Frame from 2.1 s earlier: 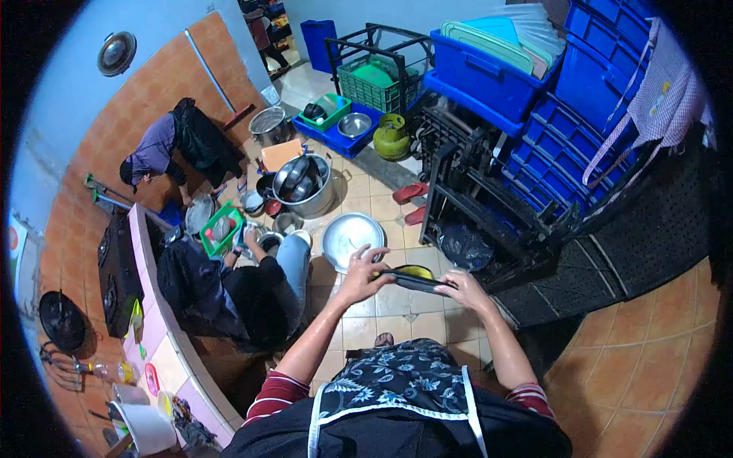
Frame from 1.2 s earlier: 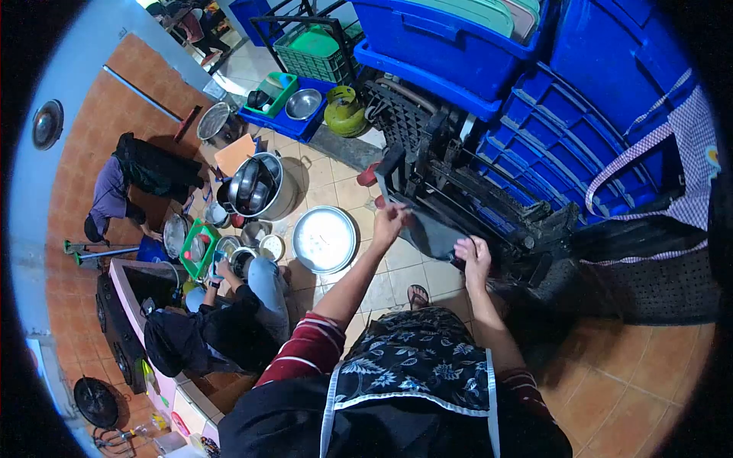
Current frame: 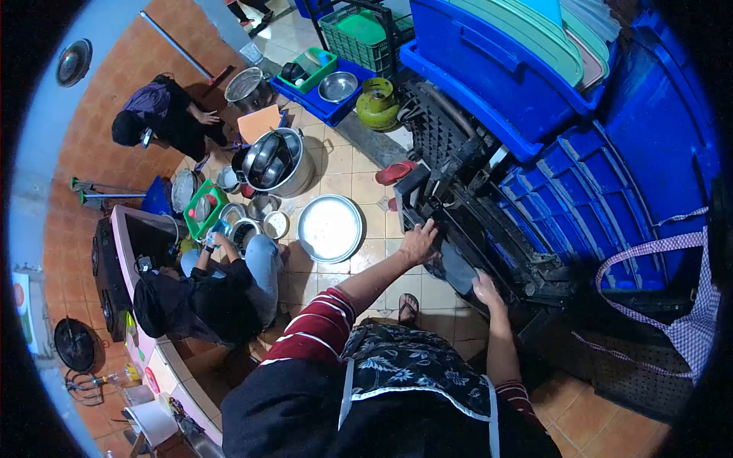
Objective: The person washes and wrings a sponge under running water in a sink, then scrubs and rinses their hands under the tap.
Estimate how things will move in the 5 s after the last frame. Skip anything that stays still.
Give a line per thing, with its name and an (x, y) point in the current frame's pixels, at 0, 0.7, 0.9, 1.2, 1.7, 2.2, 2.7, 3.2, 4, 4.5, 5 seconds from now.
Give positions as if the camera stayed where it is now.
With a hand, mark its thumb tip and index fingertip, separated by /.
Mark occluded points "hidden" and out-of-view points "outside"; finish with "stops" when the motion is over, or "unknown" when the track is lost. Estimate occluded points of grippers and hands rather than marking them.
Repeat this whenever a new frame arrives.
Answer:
yellow-green and grey sponge cloth: hidden hidden hidden hidden (190, 449) (184, 441) outside outside outside stops
left hand: (434, 252)/(433, 229) (427, 251)/(426, 238) (376, 303)/(370, 291) (311, 380)/(307, 380) (244, 457)/(244, 455) (196, 430)/(192, 432) outside outside outside/(187, 453) (187, 457)/(178, 450) outside/(186, 455)
right hand: (469, 279)/(471, 264) (464, 282)/(479, 278) (465, 283)/(482, 281) (410, 290)/(415, 276) (296, 402)/(294, 394) (187, 438)/(187, 437) (188, 439)/(182, 440) outside (172, 417)/(168, 414) (175, 449)/(178, 446) (170, 424)/(166, 418)

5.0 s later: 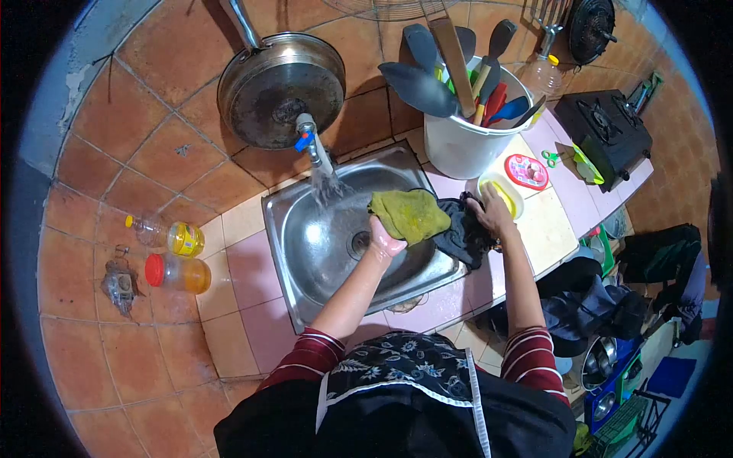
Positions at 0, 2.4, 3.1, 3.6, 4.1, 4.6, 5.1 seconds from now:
yellow-green and grey sponge cloth: (409, 214) (394, 260) (394, 252) (381, 235) (388, 261) (363, 246) (381, 253)
left hand: (383, 200)/(405, 193) (382, 236)/(401, 236) (392, 232)/(405, 236) (359, 229)/(369, 239) (374, 228)/(390, 234) (351, 225)/(362, 235) (360, 219)/(374, 227)
right hand: (477, 195)/(485, 184) (388, 208)/(389, 215) (384, 203)/(385, 209) (380, 225)/(387, 209) (371, 225)/(379, 232) (352, 248)/(354, 240) (364, 213)/(367, 221)

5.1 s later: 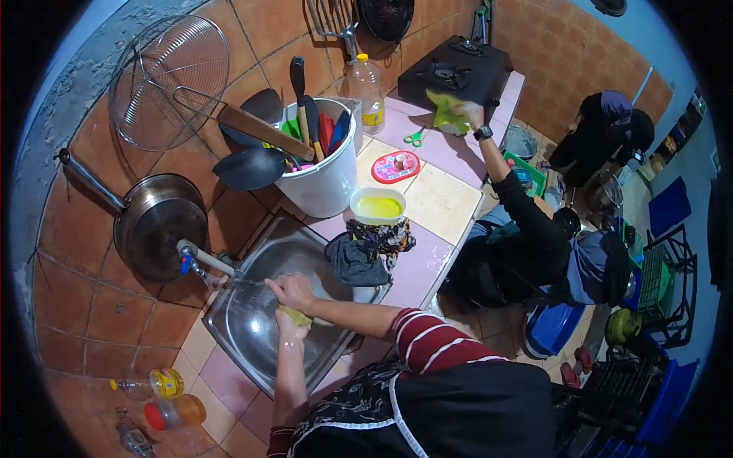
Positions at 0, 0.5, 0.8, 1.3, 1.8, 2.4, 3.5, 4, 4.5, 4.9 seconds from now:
yellow-green and grey sponge cloth: (297, 315) (270, 317) (281, 317) (295, 335) (293, 344) (319, 319) (283, 326) (279, 312) (281, 326) (274, 326)
left hand: (273, 297)/(286, 296) (275, 296)/(286, 289) (268, 304)/(280, 297) (275, 312)/(290, 304) (265, 329)/(282, 328) unknown
right hand: (267, 291)/(277, 295) (265, 340)/(264, 323) (261, 332)/(272, 326) (261, 328)/(275, 329) (258, 355)/(271, 351) (294, 297)/(300, 294) (240, 349)/(251, 347) (230, 325)/(245, 325) (247, 283)/(255, 288) (251, 310)/(251, 308)

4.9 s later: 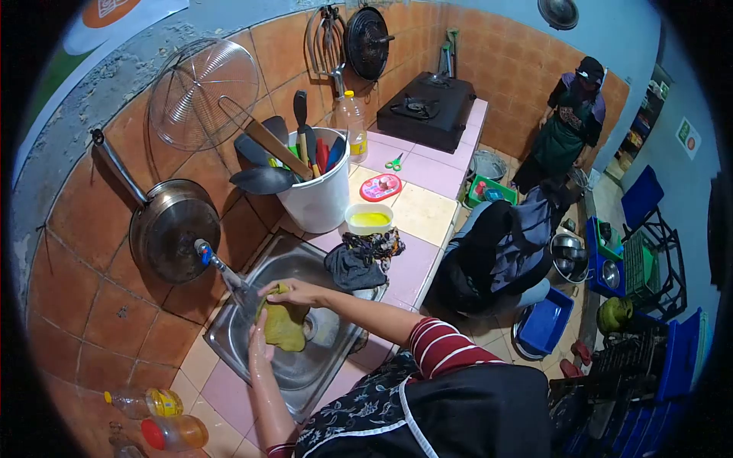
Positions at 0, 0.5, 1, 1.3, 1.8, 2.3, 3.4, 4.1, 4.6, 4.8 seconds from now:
yellow-green and grey sponge cloth: (285, 322) (298, 320) (254, 311) (240, 302) (247, 307) (298, 310) (310, 291) (318, 300) (322, 317) (312, 312)
left hand: (262, 313)/(270, 309) (276, 304)/(287, 305) (226, 289)/(239, 281) (213, 303)/(224, 295) (227, 304)/(223, 299) (266, 297)/(280, 289) (288, 278)/(312, 269) (293, 290)/(308, 288) (284, 296)/(298, 292) (288, 290)/(299, 283)
right hand: (267, 301)/(264, 303) (266, 293)/(276, 303) (224, 293)/(228, 290) (236, 274)/(233, 274) (236, 276)/(246, 281) (249, 315)/(258, 312) (315, 282)/(313, 268) (311, 269)/(309, 269) (280, 305)/(287, 305) (276, 293)/(281, 296)

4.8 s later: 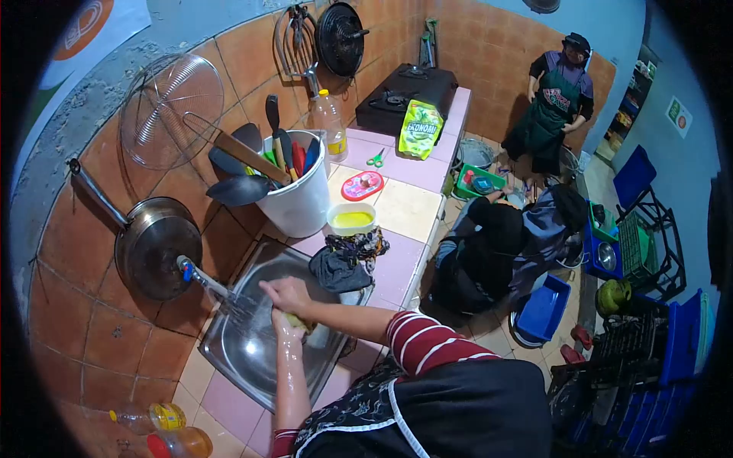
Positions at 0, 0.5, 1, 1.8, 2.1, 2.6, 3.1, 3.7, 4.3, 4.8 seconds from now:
yellow-green and grey sponge cloth: (298, 319) (303, 325) (289, 333) (282, 333) (280, 332) (243, 323) (265, 325) (250, 324) (238, 319) (251, 314)
left hand: (274, 298)/(284, 290) (269, 305)/(281, 295) (266, 312)/(276, 301) (259, 311)/(269, 302) (246, 331)/(254, 321) (222, 308)/(232, 297) (225, 307)/(231, 298) (212, 308)/(233, 298) (212, 312)/(223, 311) (229, 310)/(240, 313)
right hand: (259, 304)/(265, 306) (255, 324)/(261, 322) (251, 307)/(254, 308) (245, 328)/(250, 321) (233, 335)/(238, 329) (212, 298)/(212, 299) (217, 325)/(217, 321) (215, 286)/(221, 299) (218, 292)/(221, 298) (218, 321)/(231, 323)

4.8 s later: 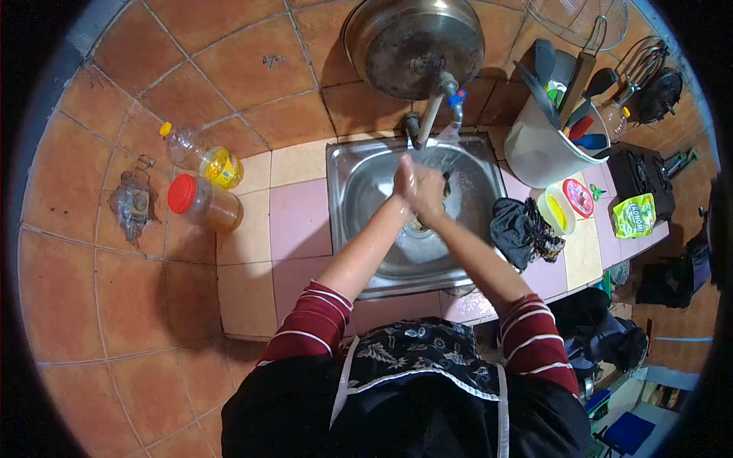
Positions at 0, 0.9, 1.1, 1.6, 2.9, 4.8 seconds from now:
yellow-green and grey sponge cloth: (438, 185) (419, 186) (429, 181) (439, 178) (424, 166) (426, 177)
left hand: (414, 156)/(423, 171) (419, 157)/(432, 171) (419, 155)/(438, 171) (456, 194)/(459, 198) (414, 179)/(406, 169) (413, 162)/(429, 167)
right hand: (409, 160)/(412, 172) (415, 198)/(419, 182) (431, 169)/(430, 162) (432, 148)/(417, 143) (437, 152)/(432, 159) (432, 151)/(438, 150)

